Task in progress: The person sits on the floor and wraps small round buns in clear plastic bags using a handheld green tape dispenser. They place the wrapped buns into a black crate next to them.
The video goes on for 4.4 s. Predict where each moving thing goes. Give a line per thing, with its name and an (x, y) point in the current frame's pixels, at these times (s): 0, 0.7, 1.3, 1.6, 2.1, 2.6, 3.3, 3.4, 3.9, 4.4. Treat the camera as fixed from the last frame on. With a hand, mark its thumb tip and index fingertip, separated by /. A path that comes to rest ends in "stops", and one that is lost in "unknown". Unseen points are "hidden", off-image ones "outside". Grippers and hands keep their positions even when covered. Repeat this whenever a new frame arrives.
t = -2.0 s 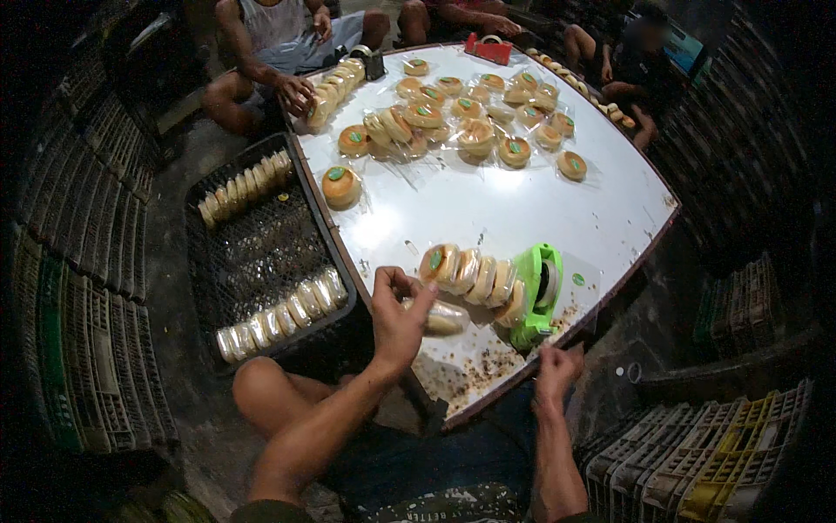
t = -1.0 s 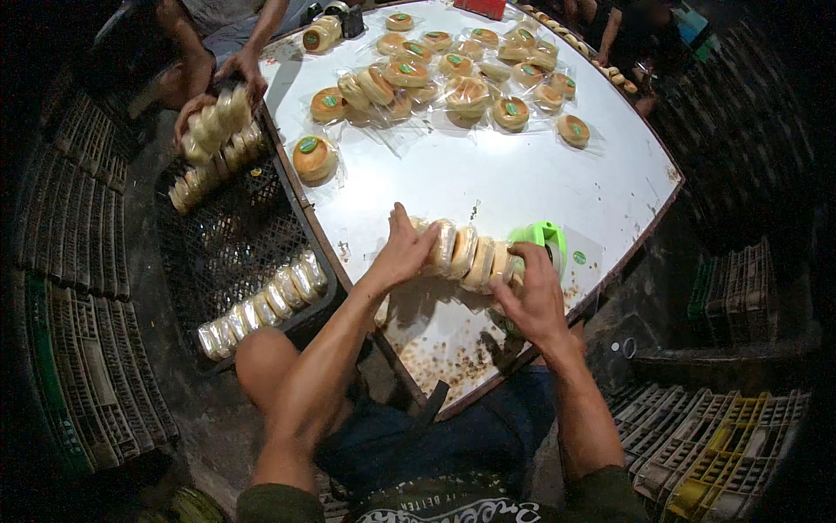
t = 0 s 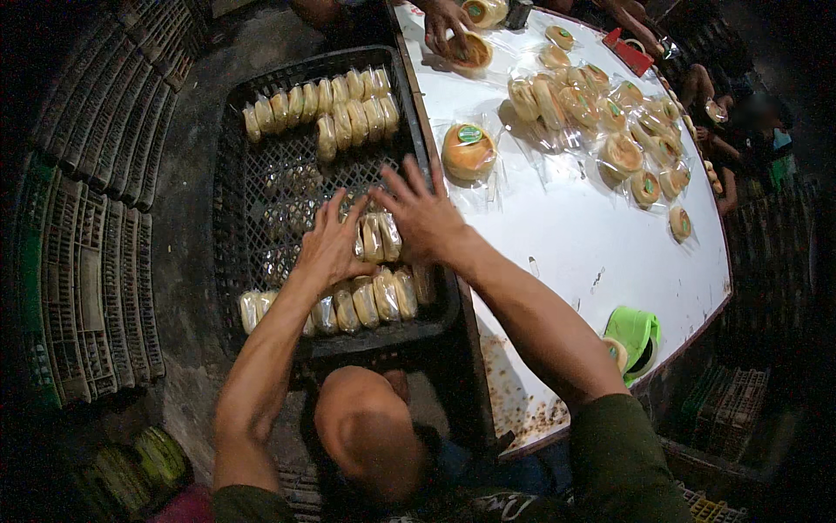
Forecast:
round bun in clear bag: (353, 238) (339, 256) stops
round bun in clear bag: (468, 150) (650, 319) (597, 381) (604, 381) (585, 410) (568, 398) (574, 396) (569, 382) (567, 380) (560, 399)
left hand: (372, 271)/(359, 201) (663, 364)/(647, 332) (634, 415)/(633, 408) (632, 406)/(628, 401) (627, 395)/(616, 369) (630, 393)/(616, 384) (606, 380)/(596, 380) (591, 368)/(583, 362) (596, 364)/(582, 368) (597, 382)/(584, 383)
right hand: (399, 222)/(383, 178) (664, 405)/(691, 375) (663, 420)/(650, 405) (686, 403)/(670, 391) (681, 407)/(668, 398) (610, 414)/(615, 389) (623, 402)/(637, 396) (626, 395)/(646, 385) (616, 396)/(609, 400) (580, 392)/(581, 373)

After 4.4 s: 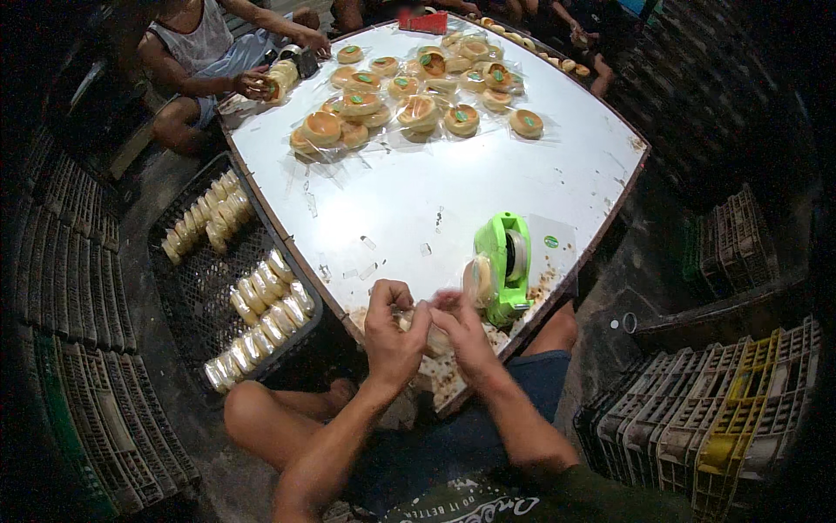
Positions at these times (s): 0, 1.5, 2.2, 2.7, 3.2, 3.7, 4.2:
round bun in clear bag: (428, 332) (457, 269) stops
round bun in clear bag: hidden (400, 303) (445, 322) (414, 346) (415, 341) (409, 367) (423, 326)
left hand: (420, 298)/(404, 303) (385, 277)/(392, 285) (388, 303)/(389, 304) (370, 280)/(375, 282) (397, 288)/(402, 285) (394, 308)/(359, 264) (406, 308)/(394, 303)
right hand: (430, 315)/(432, 300) (407, 302)/(431, 255) (476, 310)/(475, 310) (476, 289)/(467, 280) (416, 325)/(425, 287) (421, 318)/(418, 301) (429, 304)/(434, 301)

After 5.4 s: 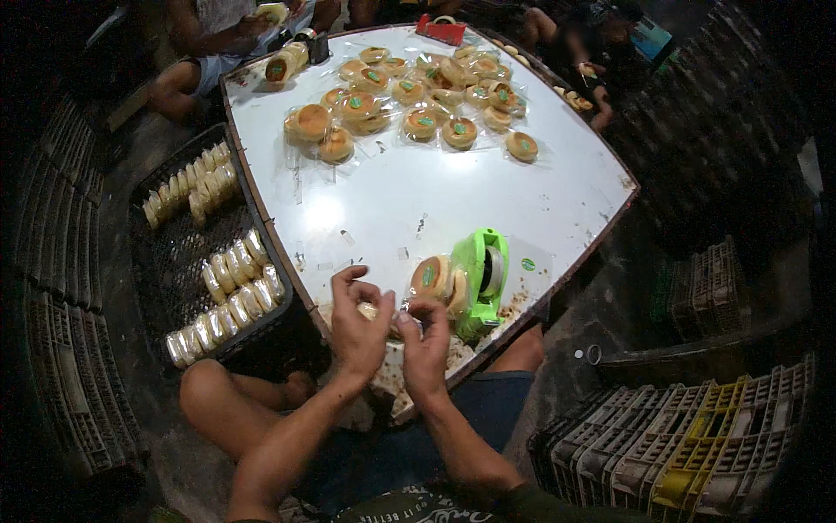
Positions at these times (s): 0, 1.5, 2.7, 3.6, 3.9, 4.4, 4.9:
round bun in clear bag: (385, 318) hidden (417, 262) stops
round bun in clear bag: (336, 145) (336, 145) (394, 320) (374, 356) (389, 355) (377, 338) (388, 328)
left hand: (388, 296)/(364, 270) (330, 262)/(314, 247) (340, 274)/(358, 277) (367, 322)/(363, 302) (393, 314)/(357, 258) (375, 307)/(367, 307) (395, 296)/(381, 294)
right hand: (401, 315)/(409, 301) (346, 133)/(338, 137) (450, 288)/(448, 286) (384, 324)/(390, 300) (397, 324)/(402, 310) (404, 315)/(400, 307) (494, 297)/(498, 306)

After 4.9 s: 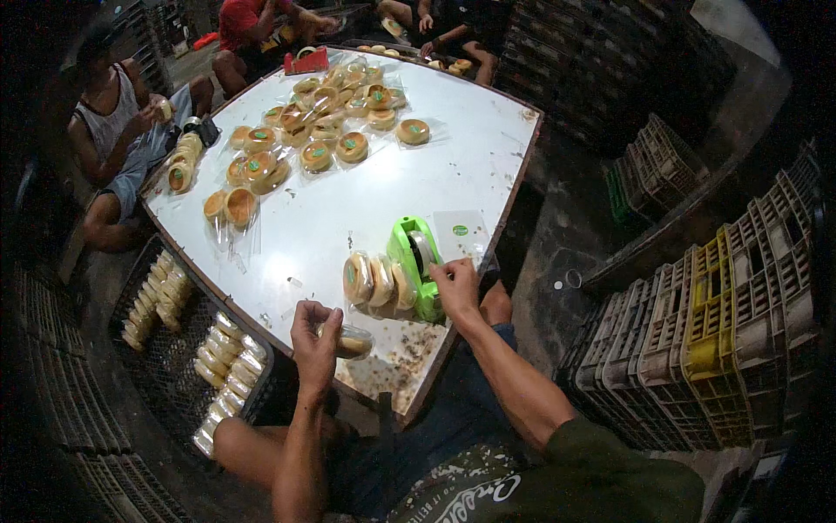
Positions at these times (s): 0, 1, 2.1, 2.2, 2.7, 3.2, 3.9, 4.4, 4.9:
round bun in clear bag: (347, 341) (325, 288) stops
round bun in clear bag: (240, 207) (240, 207) (345, 340) (358, 346) (340, 329) (338, 340) (354, 328) (342, 331) (352, 339)
left hand: (338, 312)/(328, 316) (332, 290)/(310, 278) (286, 319)/(287, 323) (294, 311)/(287, 310) (279, 315)/(280, 314) (287, 328)/(243, 310) (304, 318)/(297, 324) (302, 316)/(290, 317) (313, 320)/(300, 319)
right hand: (433, 274)/(443, 280) (335, 256)/(335, 245) (343, 280)/(344, 285) (348, 278)/(345, 281) (302, 334)/(295, 297) (319, 333)/(304, 323) (346, 310)/(348, 297) (435, 258)/(443, 261) (400, 327)/(392, 332)

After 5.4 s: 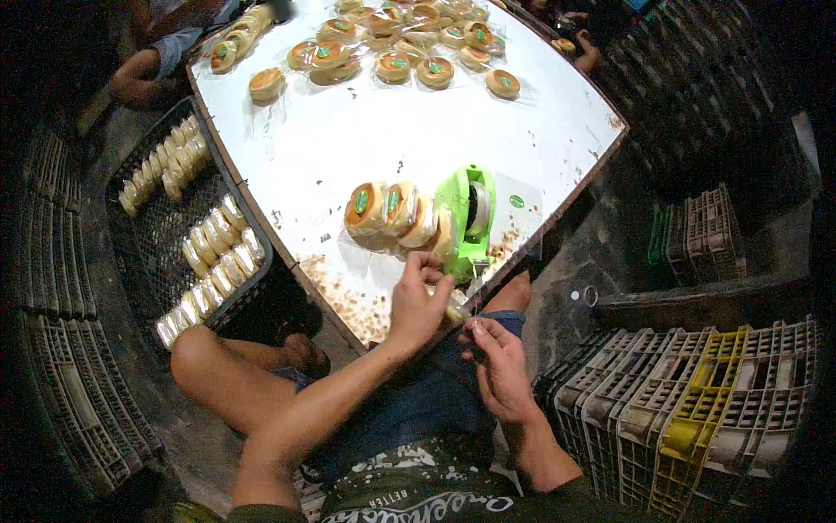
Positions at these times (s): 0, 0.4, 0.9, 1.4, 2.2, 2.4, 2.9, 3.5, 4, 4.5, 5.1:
round bun in clear bag: (441, 235) (441, 235) (441, 235) (441, 235) (408, 217) (269, 155) (180, 268) (182, 271) stops
round bun in clear bag: (419, 222) (419, 222) (419, 222) (419, 222) (395, 218) (260, 160) (176, 276) (175, 281) stops
round bun in clear bag: (397, 209) (397, 209) (397, 209) (397, 209) (381, 218) (252, 166) (169, 286) (166, 291) stops
round bun in clear bag: (366, 208) (366, 208) (366, 208) (366, 208) (365, 219) (240, 168) (164, 295) (159, 299) stops
round bun in clear bag: (448, 307) (488, 296) (468, 335) (320, 210) (342, 217) hidden hidden hidden hidden hidden (142, 309)
round bun in clear bag: hidden hidden hidden hidden hidden hidden hidden hidden (410, 48) (376, 79) (318, 182)
round bun in clear bag: (393, 67) (393, 67) (393, 67) (393, 67) (393, 67) (393, 67) (393, 67) (393, 67) (393, 67) (347, 122) (280, 225)
left hand: (447, 273)/(432, 260) (463, 266)/(447, 260) (451, 298)/(437, 291) (328, 217)/(306, 183) (369, 240)/(377, 189) (254, 191)/(242, 135) (182, 308)/(157, 269) (197, 254)/(184, 222) (347, 220)/(326, 202) (311, 205)/(294, 179) (354, 200)/(350, 176)
right hand: (477, 326)/(468, 324) (480, 328)/(500, 314) (458, 297)/(460, 303) (427, 260)/(431, 229) (412, 219)/(403, 197) (282, 157)/(266, 131) (198, 273)/(170, 247) (275, 141)/(271, 116) (462, 59)/(487, 64) (353, 127)/(365, 92) (384, 199)/(426, 147)

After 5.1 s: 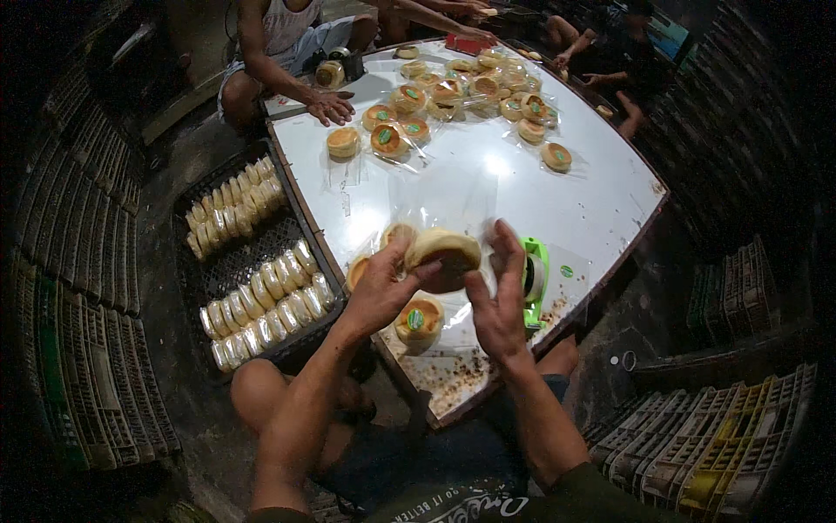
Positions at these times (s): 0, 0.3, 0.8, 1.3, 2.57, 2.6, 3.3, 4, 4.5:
round bun in clear bag: (443, 259) (445, 331) (435, 334) (432, 317) (446, 320) (448, 320) (456, 318) (489, 267) (496, 255)
round bun in clear bag: (398, 241) (398, 241) (398, 241) (398, 241) (398, 241) (398, 241) (398, 241) (398, 241) (491, 303)
left hand: (437, 267)/(432, 245) (432, 270)/(420, 257) (415, 264)/(421, 278) (421, 266)/(428, 277) (435, 295)/(421, 288) (436, 297)/(422, 289) (440, 295)/(429, 292) (497, 252)/(476, 251) (474, 255)/(455, 255)
right hand: (465, 270)/(499, 228) (481, 292)/(477, 287) (507, 268)/(500, 266) (435, 313)/(462, 276) (518, 310)/(529, 297) (533, 312)/(544, 299) (462, 311)/(460, 308) (549, 312)/(545, 303) (501, 312)/(534, 289)

